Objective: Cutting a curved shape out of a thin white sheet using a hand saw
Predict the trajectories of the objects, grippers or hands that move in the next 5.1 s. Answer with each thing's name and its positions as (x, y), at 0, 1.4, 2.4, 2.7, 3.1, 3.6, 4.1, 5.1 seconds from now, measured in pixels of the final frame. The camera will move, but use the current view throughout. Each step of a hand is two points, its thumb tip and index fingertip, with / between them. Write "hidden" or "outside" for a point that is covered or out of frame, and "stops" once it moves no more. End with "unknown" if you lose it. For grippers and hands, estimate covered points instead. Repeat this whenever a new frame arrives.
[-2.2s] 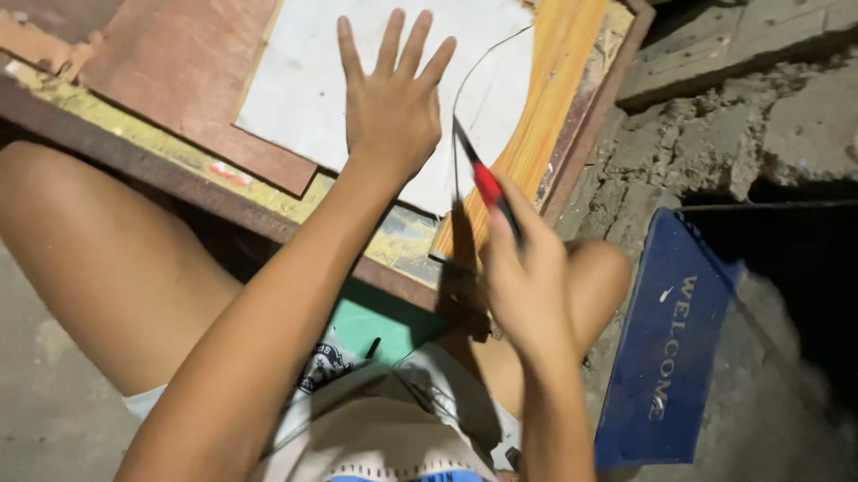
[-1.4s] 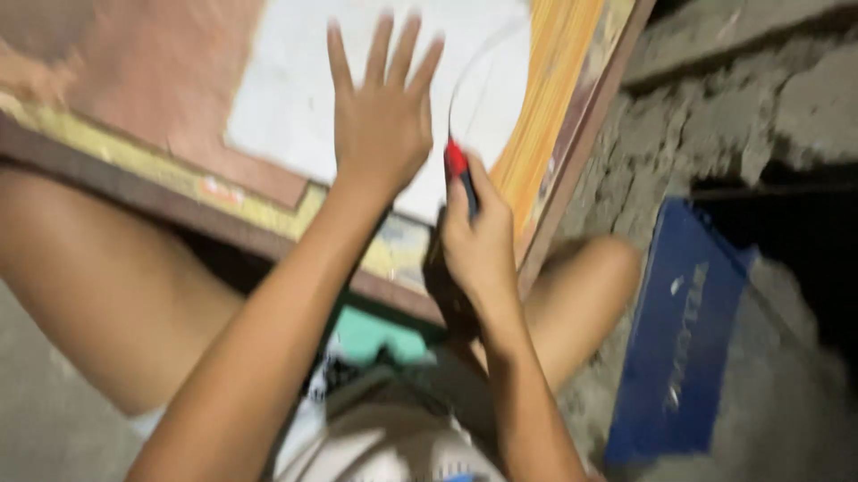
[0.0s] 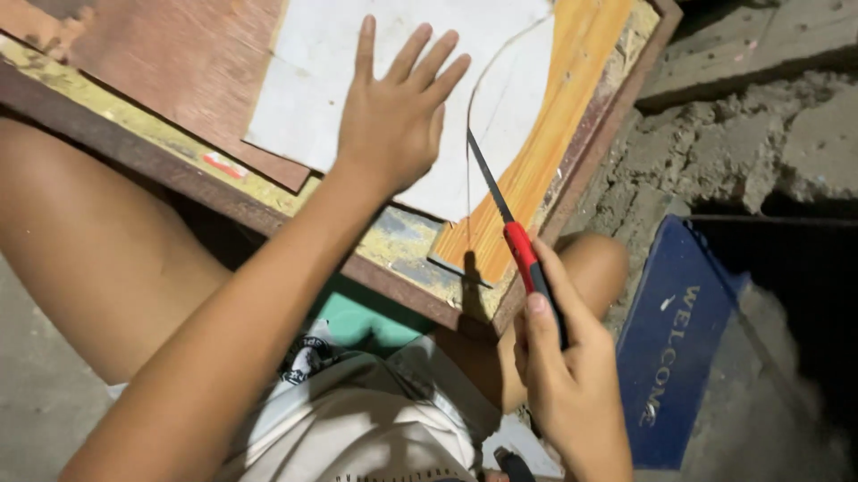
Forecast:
red and black hand saw: (513, 230) (497, 221) (482, 163) (479, 139) (500, 237) (474, 192) (471, 185) (475, 206)
squarish white sheet: (369, 87) (349, 78) (357, 77) (350, 59) (345, 71) (342, 82) stops
left hand: (451, 108)/(469, 54) (441, 88)/(459, 33) (441, 89)/(463, 35) (446, 92)/(453, 27) stops
right hand: (536, 293)/(531, 231) (517, 279)/(519, 222) (493, 198)/(491, 159) (490, 173)/(493, 136) (516, 300)/(524, 243) (483, 232)/(489, 188) (479, 211)/(475, 177) unknown

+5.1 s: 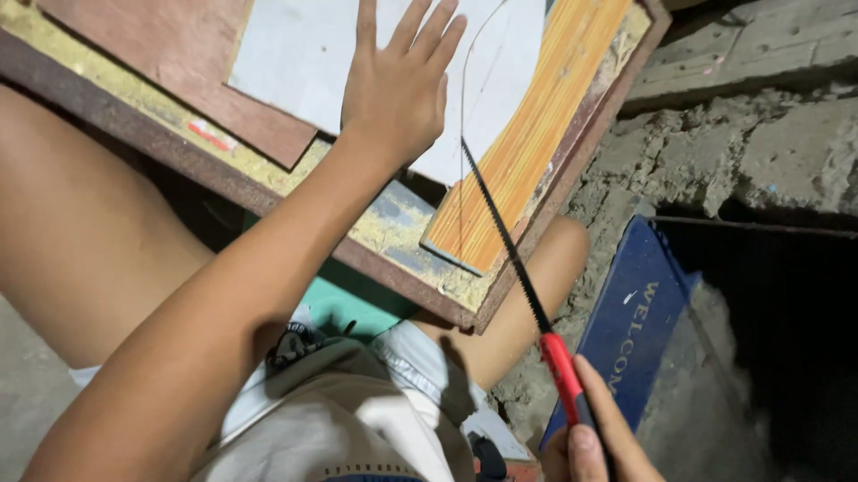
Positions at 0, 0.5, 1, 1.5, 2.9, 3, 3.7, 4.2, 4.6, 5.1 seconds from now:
red and black hand saw: (468, 183) (465, 201) (495, 153) (509, 248) (538, 208) (543, 209) (576, 259) (605, 300) (592, 318) (630, 264)
squarish white sheet: (346, 51) (338, 76) (338, 57) (337, 62) (325, 42) (328, 40) (329, 47) (458, 10) stops
white leaf-shaped cutout with pencil line: hidden hidden (512, 71) (512, 71) (512, 71) (512, 71) (512, 71) (599, 81) outside outside
left hand: (449, 76)/(463, 12) (442, 74)/(454, 15) (447, 76)/(459, 10) (446, 77)/(461, 11) (443, 69)/(456, 11) (442, 72)/(456, 14) (448, 88)/(454, 25) (538, 79)/(543, 70) outside outside/(540, 6)

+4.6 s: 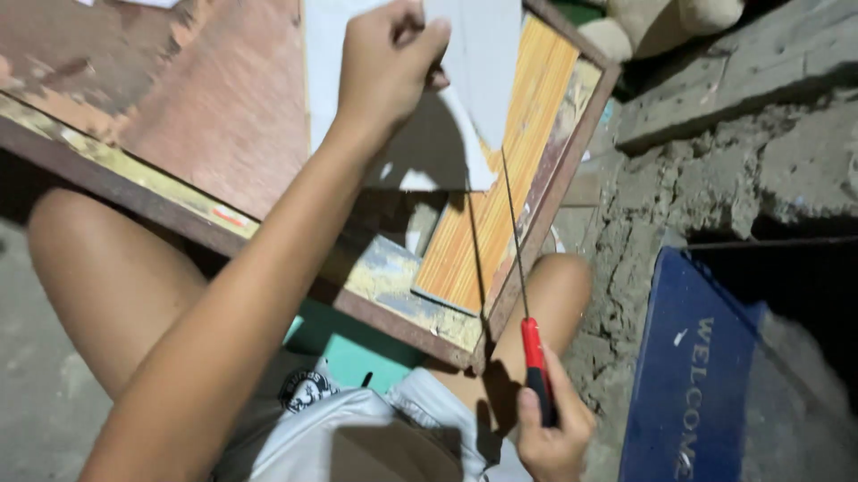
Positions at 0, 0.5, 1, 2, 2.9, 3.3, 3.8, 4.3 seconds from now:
red and black hand saw: (528, 321) (498, 234) (502, 222) (512, 189) stops
white leaf-shaped cutout with pencil line: (476, 47) (470, 47) (492, 115) (470, 236) (498, 254) (500, 253) (482, 236) (491, 247)
left hand: (441, 27)/(414, 53) (433, 76)/(431, 81) (449, 187)/(457, 194) (441, 244)/(459, 228) (477, 318)/(477, 211) (481, 319)/(470, 209) (442, 248)/(464, 230) (450, 254)/(497, 261)
right hand: (530, 387)/(545, 349) (491, 247)/(500, 237) (480, 221)/(478, 229) (500, 234)/(521, 194) (488, 276)/(523, 221) (540, 261)/(539, 192) (544, 213)/(556, 182) (553, 206)/(555, 181)

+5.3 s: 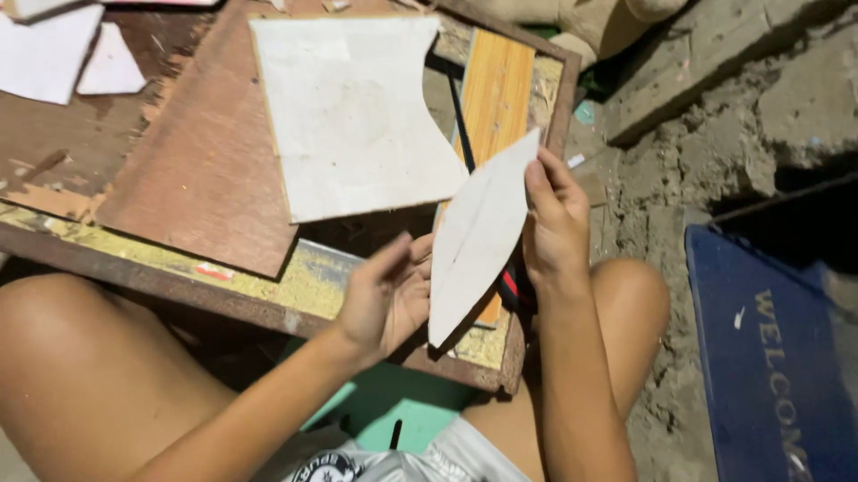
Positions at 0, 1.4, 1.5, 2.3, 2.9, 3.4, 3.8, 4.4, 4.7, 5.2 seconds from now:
white leaf-shaped cutout with pencil line: (480, 236) (490, 248) (490, 248) (457, 309) (454, 313) (446, 285) outside (214, 241) (194, 222) (165, 205)
left hand: (404, 236)/(456, 229) (434, 263)/(490, 291) (435, 264)/(491, 290) (412, 249)/(504, 340) (413, 241)/(498, 343) (400, 226)/(493, 285) outside (218, 244)/(226, 238) (190, 230)/(176, 203) (154, 213)/(133, 179)
right hand: (535, 166)/(533, 146) (567, 156)/(544, 142) (572, 157)/(545, 142) (485, 246)/(495, 269) (478, 221)/(484, 258) (521, 172)/(472, 195) (536, 191)/(511, 195) (525, 217)/(510, 215) (512, 220)/(498, 219) (472, 252)/(490, 212)

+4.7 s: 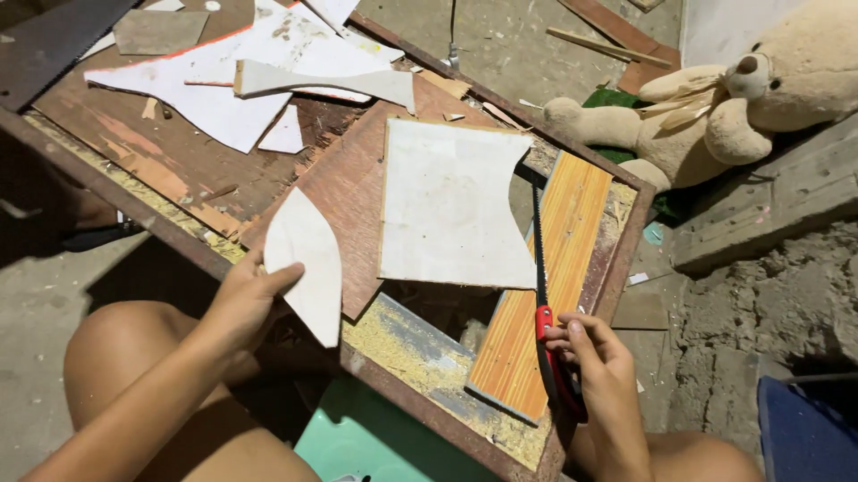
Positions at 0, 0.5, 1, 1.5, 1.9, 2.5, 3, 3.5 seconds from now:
white leaf-shaped cutout with pencil line: (304, 264) (290, 245) (285, 247) (283, 247) (276, 243) (292, 236) (298, 222) (289, 229)
left hand: (301, 269)/(295, 246) (282, 251)/(273, 222) (276, 252)/(270, 222) (274, 254)/(264, 220) (263, 261)/(243, 233) (269, 253)/(253, 239) (273, 247)/(254, 226) (268, 250)/(246, 229)
right hand: (570, 324)/(557, 320) (527, 345)/(550, 312) (529, 346)/(548, 311) (529, 345)/(548, 310) (528, 345)/(548, 308) (522, 336)/(542, 302) (525, 340)/(547, 304) (525, 347)/(549, 307)

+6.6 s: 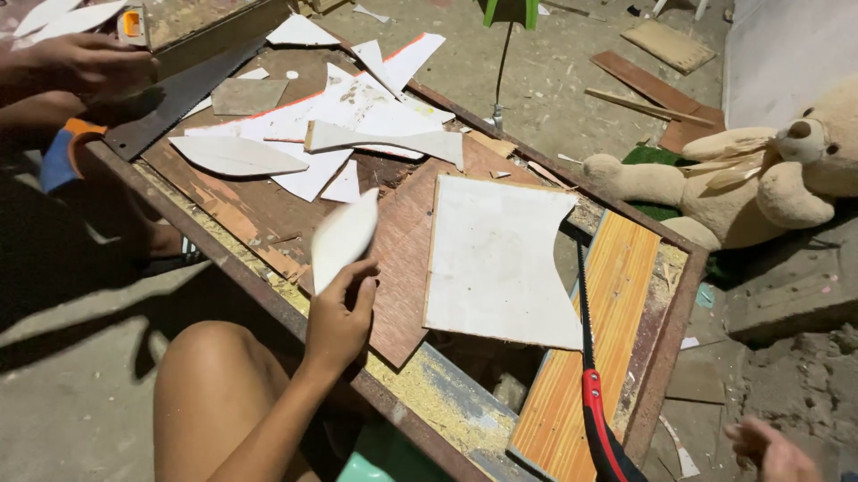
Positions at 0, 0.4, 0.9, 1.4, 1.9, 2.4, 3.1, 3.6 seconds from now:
white leaf-shaped template: (345, 238) (342, 239) (348, 245) (355, 251) (481, 271) (478, 277) (471, 249) (474, 247)
left hand: (371, 282)/(377, 264) (361, 304)/(372, 299) (348, 286)/(317, 248) (297, 253)/(267, 230) (477, 210)/(417, 177) (489, 348)/(461, 257) (472, 323)/(468, 275) (469, 321)/(467, 284)

